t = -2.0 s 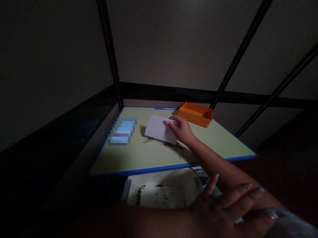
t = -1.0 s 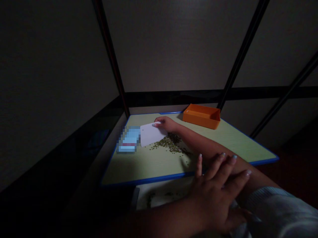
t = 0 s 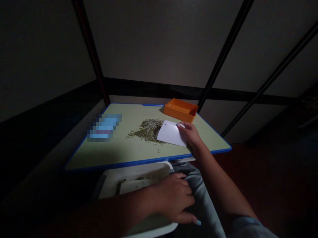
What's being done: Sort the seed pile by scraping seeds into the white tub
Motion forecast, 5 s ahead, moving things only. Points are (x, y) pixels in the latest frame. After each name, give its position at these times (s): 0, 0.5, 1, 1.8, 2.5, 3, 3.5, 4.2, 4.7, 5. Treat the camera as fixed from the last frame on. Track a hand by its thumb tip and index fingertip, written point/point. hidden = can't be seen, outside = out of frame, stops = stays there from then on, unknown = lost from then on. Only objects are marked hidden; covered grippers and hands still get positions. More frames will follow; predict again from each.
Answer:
white plastic scraper: (172, 134) (180, 137) (180, 137) (177, 141) (178, 142) (174, 143) (174, 143) (175, 142) (175, 142) (172, 142)
left hand: (197, 227)/(188, 204) (197, 224)/(186, 204) (197, 220)/(185, 202) stops
right hand: (176, 125)/(177, 127) (185, 130)/(185, 130) (185, 129)/(185, 131) (181, 132)/(182, 134) (181, 134)/(182, 134) (178, 134)/(178, 135) stops

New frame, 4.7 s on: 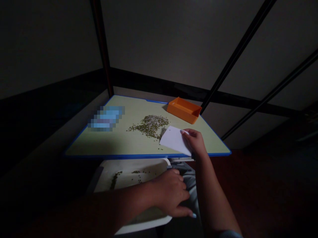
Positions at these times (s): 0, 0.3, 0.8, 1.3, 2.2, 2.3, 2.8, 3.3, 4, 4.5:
white plastic scraper: (175, 140) (172, 140) (175, 140) (170, 147) (170, 144) (168, 143) (179, 139) (166, 137) (173, 139) (174, 144)
left hand: (191, 219)/(180, 200) (192, 219)/(181, 199) (192, 219)/(180, 199) (189, 210)/(180, 201) (189, 210)/(180, 201) (189, 210)/(180, 201) (189, 209)/(180, 201) (188, 209)/(180, 201) (192, 220)/(180, 201) (192, 220)/(179, 200)
right hand: (181, 131)/(181, 133) (179, 132)/(179, 133) (182, 131)/(182, 134) (176, 136)/(177, 139) (177, 134)/(177, 137) (174, 133)/(175, 137) (187, 131)/(188, 134) (174, 128)/(174, 131) (182, 130)/(182, 132) (182, 134)/(182, 137)

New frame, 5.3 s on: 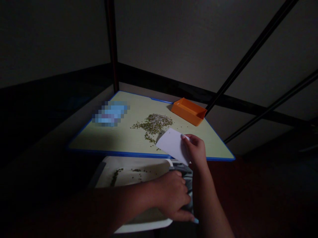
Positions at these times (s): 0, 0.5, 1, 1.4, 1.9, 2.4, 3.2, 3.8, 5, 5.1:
white plastic scraper: (173, 145) (171, 143) (169, 142) (169, 142) (167, 141) (166, 141) (162, 140) (160, 141) (155, 146) (158, 140)
left hand: (193, 224)/(180, 202) (195, 228)/(180, 203) (194, 228)/(181, 202) (194, 229)/(181, 203) (195, 229)/(181, 203) (195, 228)/(180, 203) (198, 224)/(189, 202) (200, 223)/(209, 192) (199, 226)/(207, 194) (198, 225)/(207, 195)
right hand: (181, 135)/(181, 139) (180, 134)/(180, 138) (178, 133)/(178, 136) (178, 133)/(177, 136) (177, 132)/(176, 135) (175, 132)/(175, 135) (172, 132)/(171, 134) (170, 132)/(169, 135) (163, 134)/(161, 136) (168, 132)/(166, 133)

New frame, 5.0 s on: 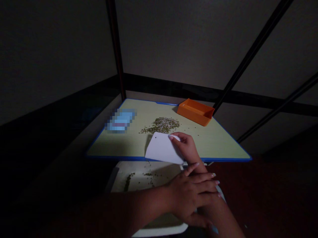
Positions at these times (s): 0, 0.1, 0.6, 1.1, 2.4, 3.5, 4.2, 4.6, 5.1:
white plastic scraper: (163, 148) (166, 143) (192, 136) (198, 130) (177, 126) (186, 126) (181, 127) stops
left hand: (216, 230)/(221, 196) (214, 229)/(221, 197) (211, 232)/(222, 195) (208, 233)/(219, 194) (207, 231)/(216, 195) (205, 229)/(215, 194) stops
right hand: (170, 136)/(169, 138) (175, 134)/(174, 135) (203, 130)/(201, 132) (207, 125)/(206, 127) (182, 119)/(181, 122) (193, 119)/(193, 121) (187, 119)/(186, 122) stops

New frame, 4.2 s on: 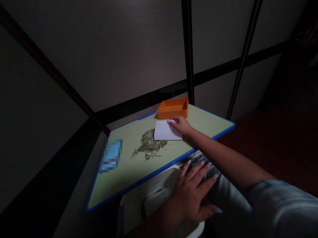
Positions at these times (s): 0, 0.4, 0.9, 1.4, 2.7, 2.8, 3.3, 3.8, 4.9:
white plastic scraper: (167, 131) (166, 133) (166, 133) (164, 138) (165, 132) (166, 132) (167, 132) (171, 137) (163, 151)
left hand: (221, 216)/(217, 178) (221, 217)/(217, 177) (221, 215)/(216, 178) (220, 216)/(216, 177) (220, 215)/(216, 177) (220, 215)/(216, 177) (221, 216)/(216, 177) (224, 214)/(219, 177) (227, 213)/(221, 175)
right hand: (168, 122)/(169, 124) (167, 123)/(168, 126) (167, 123)/(168, 126) (164, 128)/(165, 130) (167, 122)/(168, 125) (167, 123)/(168, 126) (168, 122)/(169, 124) (174, 125)/(176, 129) (166, 138)/(168, 142)

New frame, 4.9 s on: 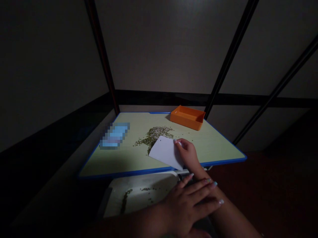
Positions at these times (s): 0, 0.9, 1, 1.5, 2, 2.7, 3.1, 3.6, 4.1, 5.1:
left hand: outside/(221, 201) (214, 234)/(221, 200) (215, 236)/(221, 201) (215, 236)/(221, 201) (214, 233)/(221, 202) (215, 234)/(220, 199) (215, 234)/(220, 199) (216, 235)/(219, 200) (214, 235)/(219, 201) (213, 227)/(221, 212)

